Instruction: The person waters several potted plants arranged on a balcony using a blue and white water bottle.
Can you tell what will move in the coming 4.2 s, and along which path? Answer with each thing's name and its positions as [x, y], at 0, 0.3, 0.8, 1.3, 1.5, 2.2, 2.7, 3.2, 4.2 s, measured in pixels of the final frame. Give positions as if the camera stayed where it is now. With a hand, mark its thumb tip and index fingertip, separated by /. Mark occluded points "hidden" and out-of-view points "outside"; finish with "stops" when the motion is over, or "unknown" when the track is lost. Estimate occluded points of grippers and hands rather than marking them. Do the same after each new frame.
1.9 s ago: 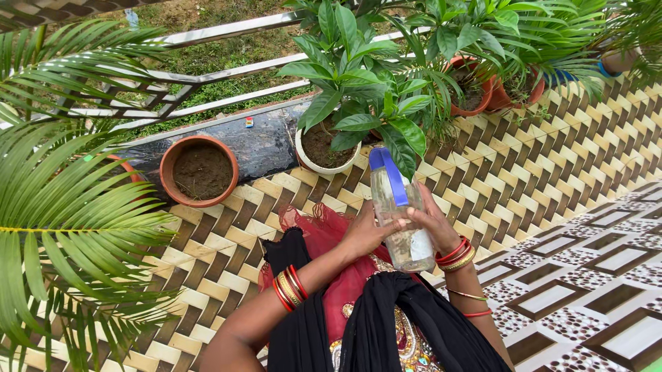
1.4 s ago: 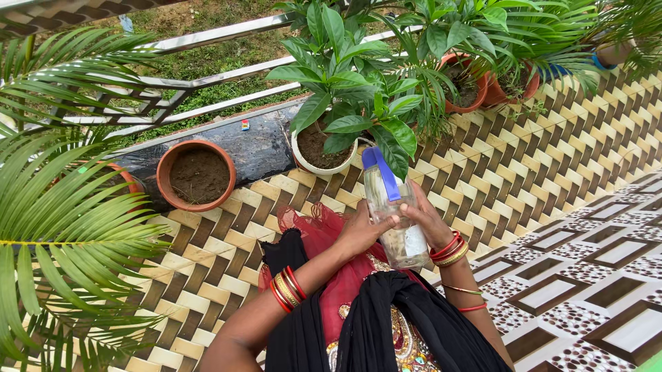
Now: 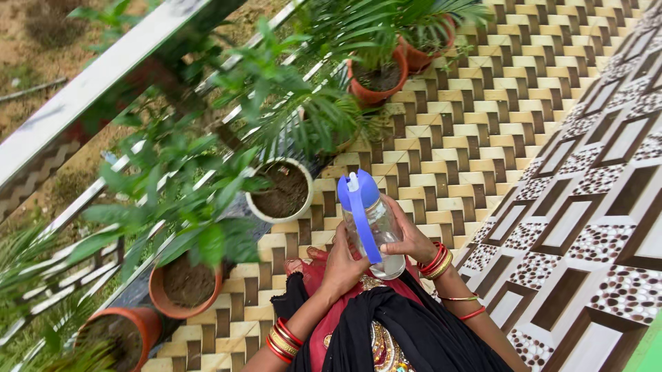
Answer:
clear water bottle with blue lid: [370, 224] [411, 209] [417, 191] [405, 178] [399, 179] [393, 177] [393, 176] [393, 177] [438, 166]
left hand: [376, 252]/[353, 216] [415, 238]/[390, 203] [431, 217]/[392, 189] [423, 203]/[385, 186] [418, 202]/[386, 190] [402, 191]/[376, 184] [399, 187]/[377, 182] [399, 186]/[383, 177] [455, 201]/[408, 158]
right hand: [382, 250]/[378, 193] [426, 232]/[417, 178] [439, 201]/[413, 159] [423, 181]/[397, 146] [414, 179]/[393, 147] [402, 170]/[381, 149] [399, 168]/[379, 150] [398, 168]/[381, 149] [460, 186]/[443, 137]

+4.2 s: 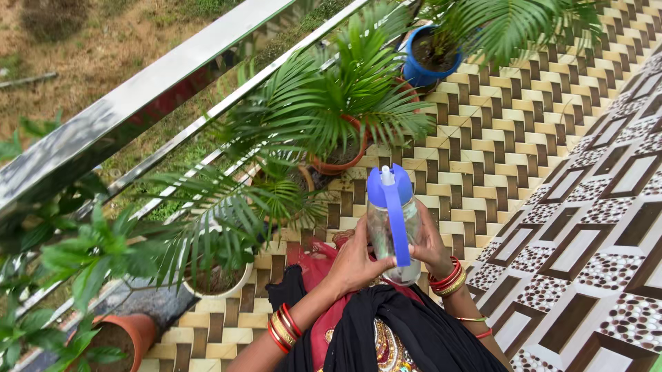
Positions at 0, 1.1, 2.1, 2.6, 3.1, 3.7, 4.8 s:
clear water bottle with blue lid: [393, 223] [352, 225] [335, 213] [330, 214] [333, 210] [378, 224] [373, 230]
left hand: [400, 263]/[368, 208] [355, 246]/[344, 222] [336, 227]/[325, 211] [329, 229]/[321, 214] [340, 252]/[305, 206] [382, 263]/[361, 215] [375, 252]/[355, 224]
right hand: [406, 250]/[406, 196] [359, 240]/[357, 187] [337, 214]/[336, 178] [333, 214]/[330, 180] [344, 234]/[345, 175] [383, 256]/[400, 198] [384, 269]/[396, 220]

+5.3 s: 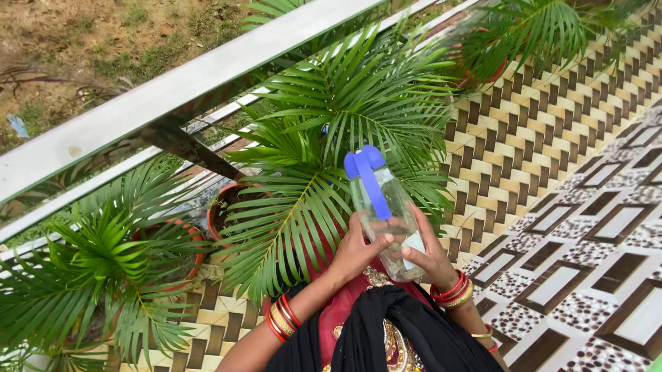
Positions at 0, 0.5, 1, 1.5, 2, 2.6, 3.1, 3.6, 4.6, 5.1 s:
clear water bottle with blue lid: [385, 213] [399, 216] [407, 220] [402, 217] [392, 217] [381, 216] [422, 234] [419, 235] [391, 223] [402, 221]
left hand: [391, 235]/[368, 210] [404, 235]/[384, 212] [412, 234]/[396, 215] [403, 229]/[390, 216] [392, 229]/[380, 214] [391, 253]/[377, 220] [417, 271]/[399, 221] [415, 262]/[399, 226] [386, 243]/[359, 210] [397, 242]/[374, 207]
right hand: [404, 249]/[408, 202] [418, 247]/[424, 207] [427, 247]/[431, 212] [419, 242]/[423, 208] [410, 244]/[415, 205] outside/[515, 323] [454, 296]/[459, 232] [421, 270]/[445, 223] [403, 245]/[410, 204] [414, 235]/[422, 205]

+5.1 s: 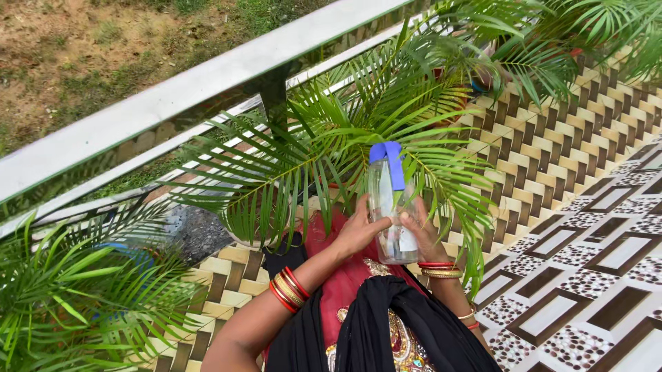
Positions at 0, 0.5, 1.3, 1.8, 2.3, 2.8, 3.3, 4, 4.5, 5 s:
clear water bottle with blue lid: [393, 204] [393, 207] [397, 207] [386, 211] [396, 207] [414, 217] [408, 208] [397, 216] [402, 201] [405, 192]
left hand: [389, 220]/[367, 193] [391, 223]/[369, 199] [395, 222]/[378, 203] [384, 227]/[362, 208] [387, 244]/[369, 191] [394, 253]/[388, 198] [398, 245]/[387, 194] [394, 248]/[379, 213] [401, 221]/[387, 199] [404, 209]/[385, 193]
right hand: [405, 215]/[411, 191] [406, 218]/[411, 198] [410, 218]/[410, 200] [399, 220]/[404, 200] [401, 242]/[418, 198] [412, 252]/[438, 215] [413, 243]/[437, 199] [409, 244]/[418, 202] [415, 214]/[415, 181] [418, 201]/[416, 175]

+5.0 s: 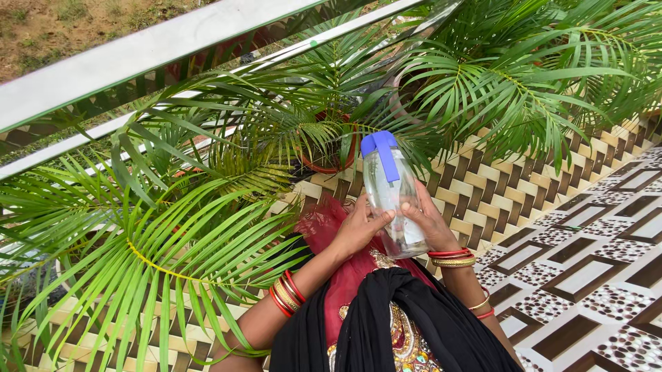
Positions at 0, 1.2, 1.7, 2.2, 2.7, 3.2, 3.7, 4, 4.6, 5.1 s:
clear water bottle with blue lid: [394, 194] [377, 202] [425, 232] [449, 256] [444, 244] [406, 222] [397, 209] [403, 206] [406, 198] [400, 196]
left hand: [391, 212]/[374, 192] [375, 235]/[354, 197] [409, 273]/[398, 211] [432, 294]/[427, 236] [391, 217]/[388, 185] [303, 219]/[295, 206] [368, 233]/[358, 215] [391, 228]/[375, 208] [397, 220]/[377, 204] [391, 218]/[370, 202]
right hand: [406, 205]/[407, 178] [388, 225]/[399, 185] [431, 273]/[446, 219] [444, 297]/[466, 250] [440, 290]/[461, 232] [420, 250]/[428, 198] [407, 224]/[413, 183] [419, 217]/[415, 184] [422, 207]/[415, 176] [417, 205]/[408, 175]

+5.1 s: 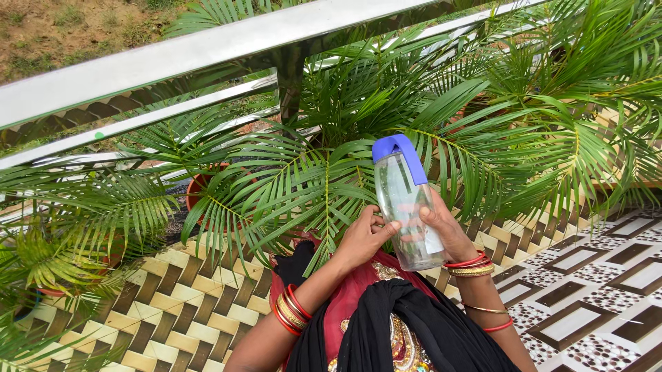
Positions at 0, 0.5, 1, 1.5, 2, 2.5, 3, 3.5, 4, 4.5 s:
clear water bottle with blue lid: [408, 203] [400, 211] [425, 231] [473, 278] [441, 271] [404, 256] [392, 246] [405, 240] [408, 241] [390, 245]
left hand: [398, 224]/[379, 209] [389, 232]/[376, 218] [398, 257]/[390, 235] [442, 298]/[435, 274] [431, 311]/[414, 260] [404, 288]/[384, 251] [393, 271]/[376, 242] [405, 266]/[384, 234] [408, 265]/[386, 236] [386, 275]/[368, 242]
right hand: [424, 210]/[416, 182] [416, 215]/[409, 190] [426, 256]/[455, 219] [470, 311]/[497, 279] [457, 312]/[464, 259] [419, 281]/[420, 233] [411, 258]/[404, 224] [427, 248]/[412, 222] [427, 246]/[413, 223] [408, 261]/[404, 226]

